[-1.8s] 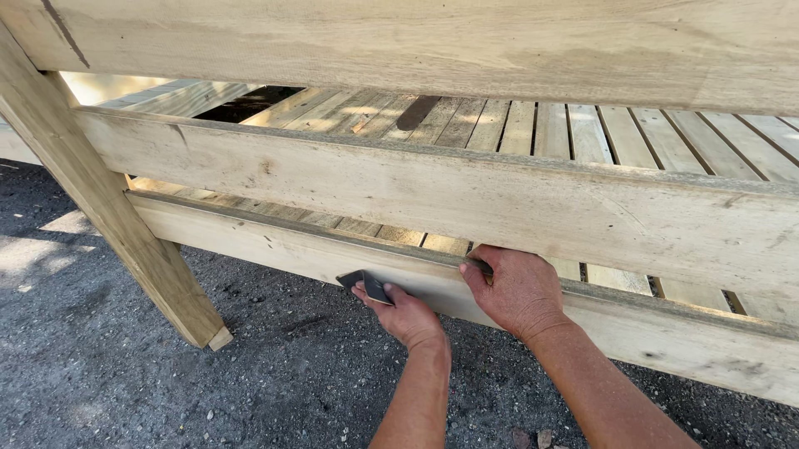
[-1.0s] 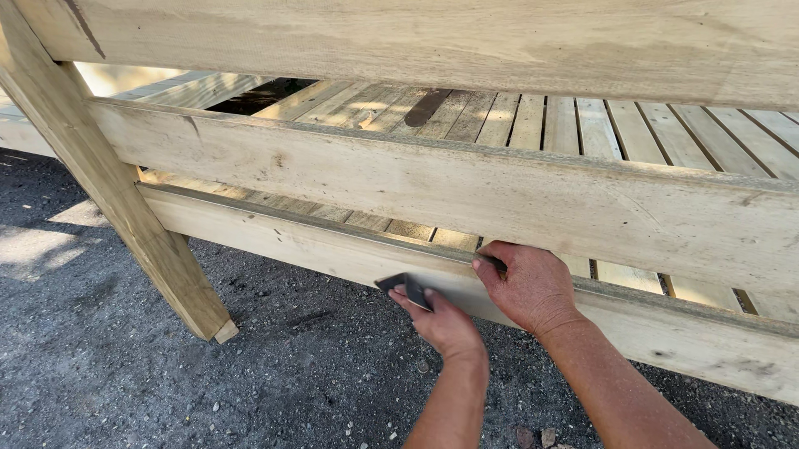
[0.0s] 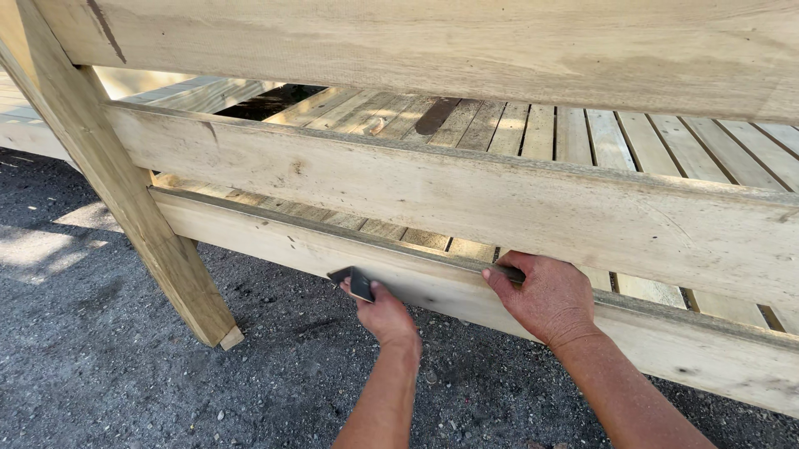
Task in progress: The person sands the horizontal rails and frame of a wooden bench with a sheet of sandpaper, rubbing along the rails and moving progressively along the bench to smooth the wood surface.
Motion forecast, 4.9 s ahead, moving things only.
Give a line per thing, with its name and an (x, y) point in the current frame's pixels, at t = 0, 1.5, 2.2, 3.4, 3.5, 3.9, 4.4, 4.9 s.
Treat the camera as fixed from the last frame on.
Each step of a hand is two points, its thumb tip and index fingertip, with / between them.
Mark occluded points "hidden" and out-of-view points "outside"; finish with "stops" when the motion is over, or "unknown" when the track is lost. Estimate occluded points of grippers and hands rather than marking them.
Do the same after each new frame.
dark gray sandpaper sheet: (353, 282) (400, 273) (540, 310) (584, 317) (637, 329) (439, 285) (514, 297) (629, 330)
left hand: (373, 281)/(358, 274) (465, 265)/(465, 242) (612, 339)/(601, 293) (658, 342)/(655, 301) (713, 364)/(714, 320) (502, 290)/(503, 262) (562, 334)/(582, 291) (643, 376)/(705, 342)
right hand: (482, 274)/(500, 277) (676, 285)/(654, 312) (778, 300)/(738, 320) (790, 307)/(741, 319) (791, 308)/(743, 326) (768, 308)/(718, 318) (790, 308)/(751, 334) outside/(744, 312)

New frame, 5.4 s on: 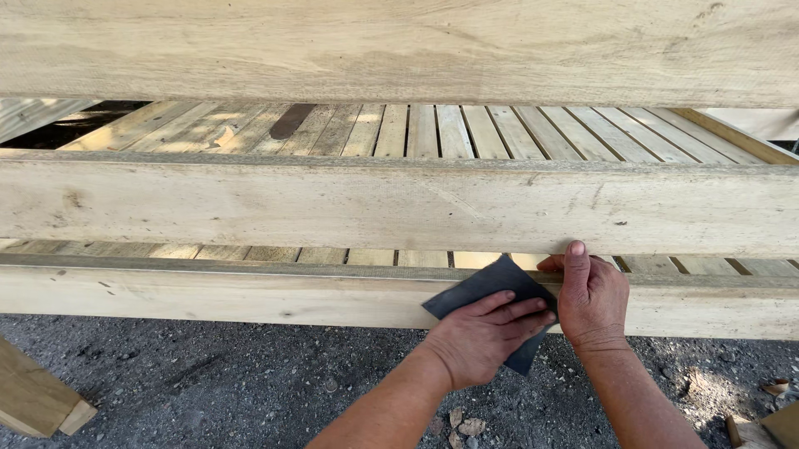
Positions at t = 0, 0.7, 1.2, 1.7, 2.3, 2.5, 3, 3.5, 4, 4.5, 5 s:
dark gray sandpaper sheet: (494, 307) (482, 323) (469, 330) (397, 327) (381, 327) (383, 322) (406, 323) (409, 298) (383, 288) (167, 220) (175, 217)
left hand: (494, 350)/(539, 323) (486, 358)/(530, 332) (464, 366)/(512, 341) (395, 361)/(441, 340) (374, 362)/(420, 339) (371, 360)/(423, 336) (398, 357)/(443, 335) (400, 333)/(442, 309) (382, 336)/(418, 288) (218, 213)/(172, 185) (228, 205)/(177, 185)
right hand: (578, 241)/(547, 266) (519, 265)/(509, 264) (515, 261)/(521, 267) (489, 266)/(501, 273) (466, 262)/(476, 271) (465, 264)/(474, 267) (459, 261)/(469, 264) (478, 259)/(457, 260) (475, 258)/(456, 260) (463, 259)/(454, 264) (453, 267)/(459, 273)

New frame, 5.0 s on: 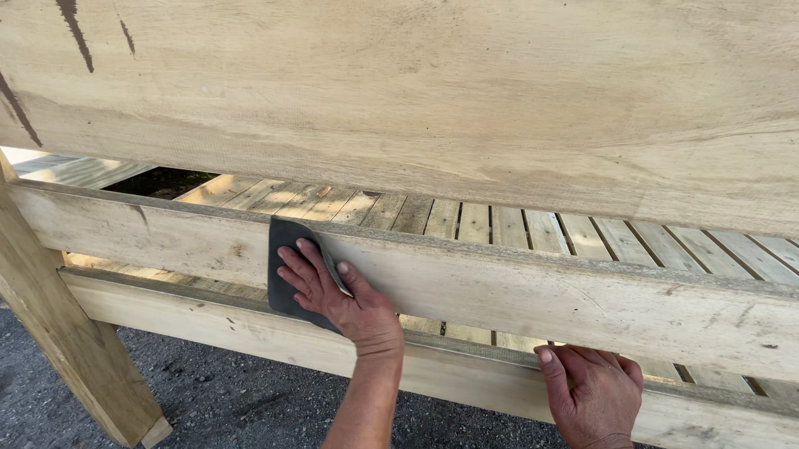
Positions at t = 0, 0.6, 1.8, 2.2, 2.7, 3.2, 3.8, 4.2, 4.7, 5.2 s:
dark gray sandpaper sheet: (302, 272) (346, 271) (236, 252) (272, 268) (270, 260) (276, 268) (201, 257) (212, 268) (188, 263) (181, 247)
left hand: (347, 266)/(306, 243) (400, 267)/(362, 233) (262, 236)/(218, 213) (307, 263)/(274, 238) (299, 253)/(260, 234) (301, 250)/(258, 235) (226, 240)/(184, 229) (237, 252)/(195, 241) (212, 248)/(167, 239) (209, 236)/(168, 217)
right hand: (545, 349)/(548, 355) (513, 359)/(515, 344) (445, 358)/(455, 327) (418, 352)/(431, 323) (414, 351)/(430, 324) (409, 351)/(426, 324) (367, 344)/(376, 309) (346, 344)/(354, 309) stops

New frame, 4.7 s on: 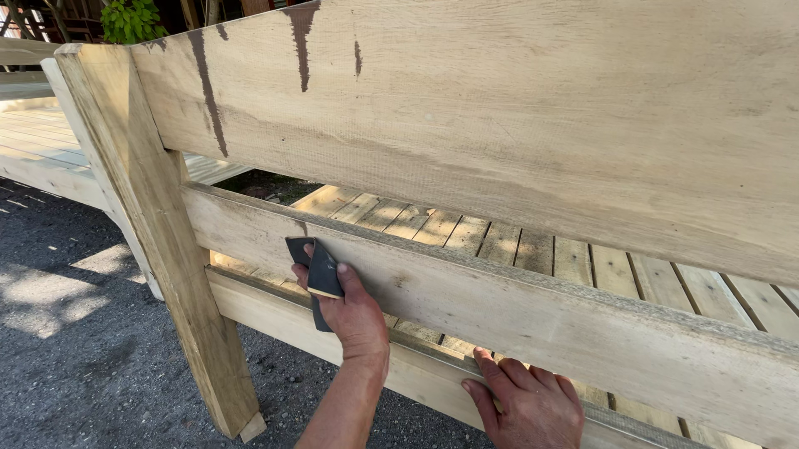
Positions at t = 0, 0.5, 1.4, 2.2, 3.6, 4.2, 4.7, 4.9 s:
dark gray sandpaper sheet: (317, 277) (321, 263) (691, 353) (654, 343) (427, 289) (363, 277) (288, 253) (378, 280)
left hand: (341, 264)/(300, 250) (348, 255)/(310, 231) outside (769, 365)/(750, 321) (496, 273)/(487, 242) (425, 258)/(420, 231) (348, 232)/(347, 213) (430, 283)/(431, 249)
right hand: (468, 383)/(480, 348) (469, 388)/(479, 351) (610, 433)/(603, 394) outside outside (722, 305)/(736, 366) (656, 289)/(667, 341) (650, 289)/(663, 344)

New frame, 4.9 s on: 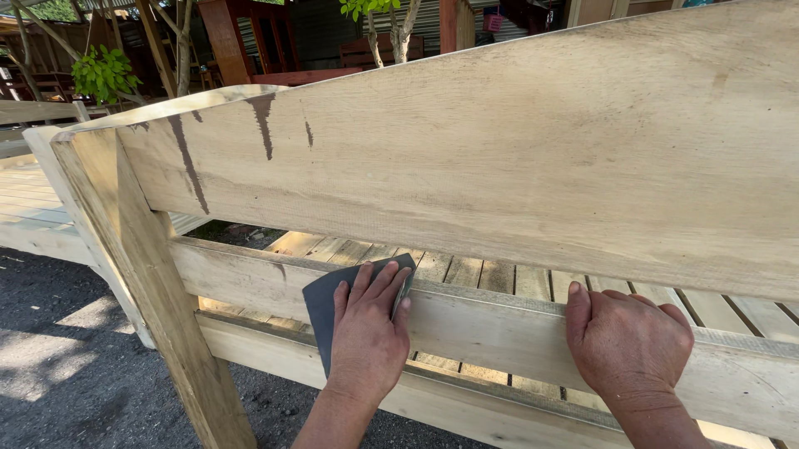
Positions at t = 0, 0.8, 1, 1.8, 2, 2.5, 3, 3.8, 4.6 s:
dark gray sandpaper sheet: (352, 306) (458, 321) (584, 337) outside outside outside outside outside outside
left hand: (398, 303)/(398, 272) (518, 337)/(512, 281) (655, 381)/(650, 307) (755, 321)/(708, 339) (660, 300)/(618, 342) (648, 296)/(607, 337) (660, 304)/(631, 336) (686, 303)/(649, 330) (716, 310)/(669, 335)
right hand: (579, 288)/(597, 333) (639, 290)/(619, 277) (738, 316)/(705, 284) outside outside outside outside outside outside

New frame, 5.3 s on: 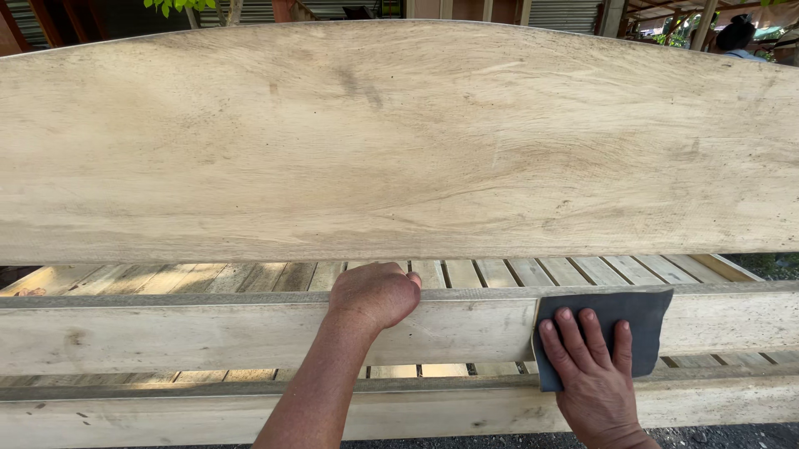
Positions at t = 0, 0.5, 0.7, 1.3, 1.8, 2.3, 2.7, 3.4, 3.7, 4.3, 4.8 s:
dark gray sandpaper sheet: (599, 334) (590, 349) (480, 334) (444, 330) (395, 349) (374, 356) (430, 335) (417, 373) (538, 385) (561, 359) (562, 357)
left hand: (412, 276)/(399, 301) (387, 291)/(386, 305) (388, 291)/(389, 307) (378, 247)/(372, 256) (376, 263)/(375, 264) (387, 269)/(384, 274) (387, 248)/(387, 244) (389, 269)/(376, 287) (398, 265)/(386, 289) (481, 267)/(456, 289) (475, 276)/(458, 302)
right hand: (555, 360)/(538, 316) (551, 377)/(526, 336) (461, 369)/(428, 331) (425, 366)/(392, 324) (382, 384)/(342, 348) (347, 398)/(313, 365) (390, 362)/(395, 315) (409, 413)/(371, 383) (509, 420)/(481, 371) (552, 399)/(514, 372) (547, 404)/(516, 370)

